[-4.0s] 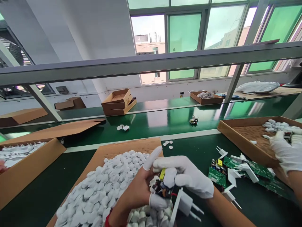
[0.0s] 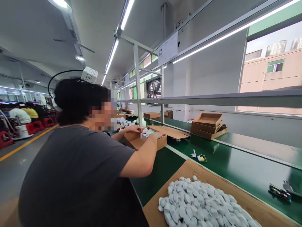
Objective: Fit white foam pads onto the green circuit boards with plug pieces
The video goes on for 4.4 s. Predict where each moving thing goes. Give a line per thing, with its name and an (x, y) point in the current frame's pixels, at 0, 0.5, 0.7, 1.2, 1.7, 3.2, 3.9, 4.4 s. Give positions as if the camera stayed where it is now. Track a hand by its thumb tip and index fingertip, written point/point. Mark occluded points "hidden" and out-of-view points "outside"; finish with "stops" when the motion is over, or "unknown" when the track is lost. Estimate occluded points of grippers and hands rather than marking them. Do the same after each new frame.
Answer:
green circuit board with white plug: hidden outside outside (295, 209) outside outside outside outside

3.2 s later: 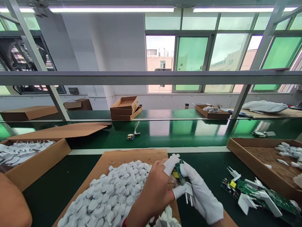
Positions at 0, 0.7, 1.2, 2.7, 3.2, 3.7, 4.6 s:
green circuit board with white plug: (180, 174) (178, 180) (181, 184) (184, 177) (187, 179) (174, 170) (157, 158)
left hand: (180, 186)/(180, 162) (179, 189)/(181, 167) (181, 190)/(185, 174) (182, 187)/(182, 156) (180, 195)/(191, 171) (176, 178)/(177, 165) (165, 159)/(165, 157)
right hand: (184, 166)/(180, 165) (181, 171)/(175, 170) (182, 174)/(176, 164) (186, 166)/(180, 159) (188, 169)/(180, 174) unknown

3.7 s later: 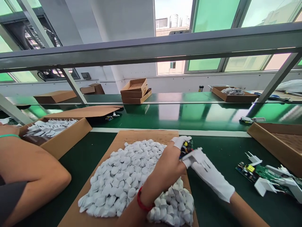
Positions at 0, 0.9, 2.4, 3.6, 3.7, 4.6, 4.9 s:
green circuit board with white plug: (187, 149) (170, 137) (170, 141) (180, 147) (181, 145) (190, 154) (195, 160)
white foam pad: hidden hidden hidden (196, 159) (193, 156) (199, 153) (200, 155)
left hand: (189, 156)/(191, 145) (179, 138)/(178, 137) (172, 132)/(176, 140) (176, 155)/(180, 136) (179, 153)/(181, 134) (192, 161)/(193, 139) (201, 171)/(201, 142)

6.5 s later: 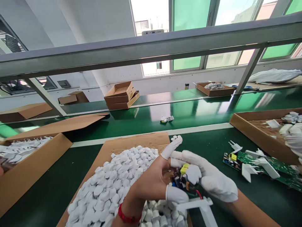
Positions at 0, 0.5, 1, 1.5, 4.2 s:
green circuit board with white plug: (185, 180) (182, 180) (174, 176) (179, 186) (111, 134)
green circuit board with white plug: (232, 161) (232, 161) (232, 161) (232, 161) (218, 136)
white foam pad: (193, 174) (187, 173) (177, 170) (185, 180) (133, 121)
left hand: (192, 207)/(178, 138) (189, 201)/(182, 139) (182, 195)/(181, 140) (180, 225)/(193, 154) (220, 147)/(216, 131)
right hand: (207, 186)/(179, 155) (202, 189)/(174, 174) (198, 184)/(170, 164) (216, 203)/(184, 171) unknown

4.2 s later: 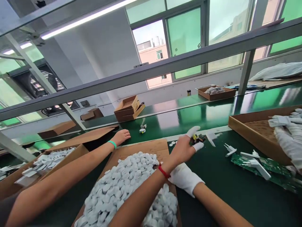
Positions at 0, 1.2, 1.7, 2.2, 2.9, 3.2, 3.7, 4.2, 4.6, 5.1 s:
green circuit board with white plug: (199, 139) (130, 151) (131, 157) hidden outside (153, 188) (142, 164) (143, 170) (150, 171) (152, 170)
white foam pad: hidden hidden hidden hidden (162, 190) (182, 168) (158, 159) (159, 171) hidden hidden
left hand: (202, 148)/(200, 135) (140, 150)/(142, 145) (133, 145)/(134, 144) (108, 224)/outside outside (162, 179)/(163, 171) (158, 171)/(158, 153) (153, 197)/(162, 179) (158, 196)/(166, 183) (165, 191)/(171, 179)

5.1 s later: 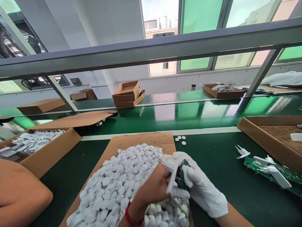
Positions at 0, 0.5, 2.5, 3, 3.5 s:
green circuit board with white plug: (183, 175) (179, 171) hidden hidden (169, 158)
left hand: (199, 203)/(198, 185) (191, 192)/(184, 177) unknown
right hand: (188, 170)/(176, 162) (182, 169)/(182, 147) unknown

